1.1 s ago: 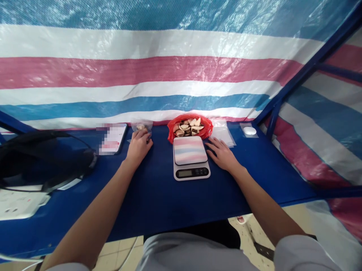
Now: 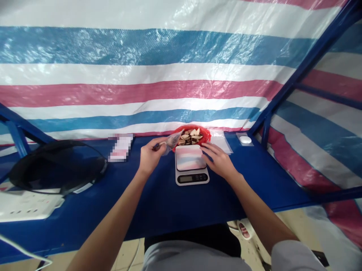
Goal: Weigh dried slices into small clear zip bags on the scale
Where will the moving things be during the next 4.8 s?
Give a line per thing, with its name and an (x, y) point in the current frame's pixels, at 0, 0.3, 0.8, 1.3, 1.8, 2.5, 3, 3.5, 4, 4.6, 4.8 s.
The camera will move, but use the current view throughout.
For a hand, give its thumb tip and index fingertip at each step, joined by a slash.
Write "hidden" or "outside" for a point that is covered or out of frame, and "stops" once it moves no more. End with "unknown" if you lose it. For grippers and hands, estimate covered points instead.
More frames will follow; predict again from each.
small clear zip bag: (171, 142) (182, 149) (182, 155) (183, 154) (183, 151) (180, 147) (179, 144) (181, 143) (181, 143) (180, 142) (179, 140)
left hand: (166, 144)/(167, 140) (175, 150)/(175, 144) (174, 153)/(173, 149) (180, 151)/(181, 149) (186, 145)/(185, 150) (184, 140)/(183, 145) (183, 138)/(182, 142) (182, 134)/(178, 142) (181, 138)/(176, 144) (180, 140)/(180, 136) (182, 147)/(183, 133)
right hand: (204, 155)/(198, 148) (194, 147)/(191, 138) (193, 146)/(193, 144) (186, 145)/(186, 143) (186, 145)/(185, 142) (184, 144)/(182, 139) (182, 139)/(182, 141) (183, 138)/(184, 141) (182, 139)/(184, 142) (185, 139)/(186, 140) (185, 139)/(184, 140)

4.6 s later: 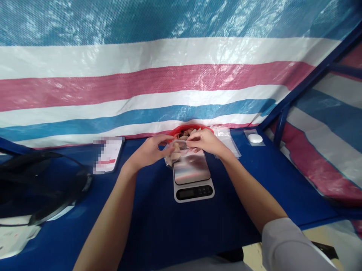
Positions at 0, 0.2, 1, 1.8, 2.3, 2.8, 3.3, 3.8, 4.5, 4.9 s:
small clear zip bag: (178, 152) (177, 150) (176, 149) (179, 142) (177, 127) (173, 124) (175, 124) (176, 123) (178, 124) (182, 119)
left hand: (178, 149)/(178, 141) (180, 157)/(181, 138) (182, 154)/(180, 144) (172, 149)/(166, 145) (170, 127)/(167, 122) (164, 120)/(164, 115) (170, 121)/(171, 114) (173, 117)/(174, 111) (177, 117)/(175, 117) (181, 109)/(178, 115)
right hand: (184, 146)/(185, 146) (184, 145)/(183, 146) (181, 144)/(180, 149) (191, 134)/(189, 133) (192, 117)/(190, 117) (186, 123)/(184, 123) (189, 123)/(186, 124) (188, 126)/(185, 126) (191, 126)/(187, 126) (192, 124)/(189, 125)

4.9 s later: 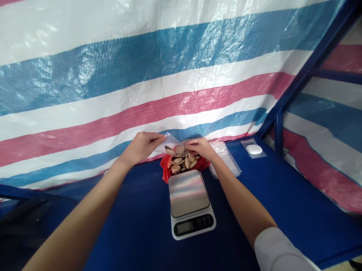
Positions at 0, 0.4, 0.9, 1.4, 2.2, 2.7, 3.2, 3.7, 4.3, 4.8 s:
small clear zip bag: (173, 145) (178, 144) (181, 139) (181, 142) (165, 146) (165, 145) (170, 143) (171, 142) (172, 147) (172, 148)
left hand: (168, 139)/(167, 143) (173, 139)/(172, 140) (172, 135)/(172, 138) (173, 139)/(173, 143) (158, 141)/(158, 143) (156, 142)/(156, 145) (159, 141)/(159, 144) (161, 142)/(161, 143) (168, 146)/(166, 149) (165, 146)/(164, 150)
right hand: (185, 147)/(183, 147) (187, 146)/(186, 147) (192, 141)/(192, 141) (193, 147)/(191, 151) (180, 149)/(177, 150) (180, 150)/(177, 151) (185, 148)/(183, 149) stops

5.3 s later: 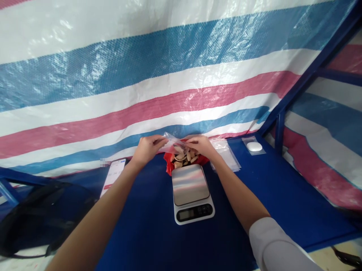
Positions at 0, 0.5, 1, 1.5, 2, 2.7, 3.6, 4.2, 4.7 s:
left hand: (168, 141)/(165, 143) (168, 140)/(167, 143) (163, 143)/(161, 145) (165, 136)/(163, 138) (162, 134)/(160, 135) (168, 138)/(166, 140) (163, 140)/(161, 142) (160, 139)/(159, 139) (157, 139)/(156, 140)

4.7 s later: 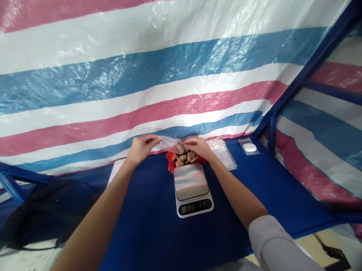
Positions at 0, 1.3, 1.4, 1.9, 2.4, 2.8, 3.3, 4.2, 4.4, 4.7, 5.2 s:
small clear zip bag: (170, 144) (172, 146) (171, 146) (170, 143) (173, 152) (182, 165) (189, 174) (212, 168) (219, 164) (225, 155) (222, 153)
left hand: (162, 139)/(161, 140) (166, 139)/(167, 141) (166, 138)/(167, 140) (164, 135)/(165, 139) (163, 148)/(164, 152) (171, 163)/(171, 164) (176, 163)/(174, 158) (210, 160)/(209, 161) (215, 157)/(215, 161) (217, 157)/(216, 153) (226, 168)/(225, 162)
right hand: (185, 145)/(182, 144) (182, 148)/(181, 147) (181, 148)/(181, 146) (183, 145)/(182, 144) (189, 147)/(188, 148) (195, 159)/(195, 153) (200, 161)/(199, 157) (220, 155)/(218, 154) (225, 149)/(223, 149) (230, 140)/(229, 141) (221, 139)/(221, 139)

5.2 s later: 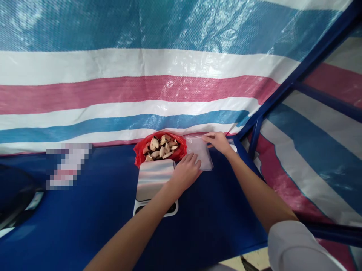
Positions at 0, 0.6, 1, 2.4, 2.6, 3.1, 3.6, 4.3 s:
left hand: (200, 170)/(200, 164) (199, 168)/(198, 164) (199, 169)/(197, 164) (130, 181)/(131, 171) (134, 182)/(135, 169) stops
right hand: (201, 138)/(201, 138) (193, 150)/(189, 144) (192, 151)/(188, 146) (187, 178)/(184, 168) stops

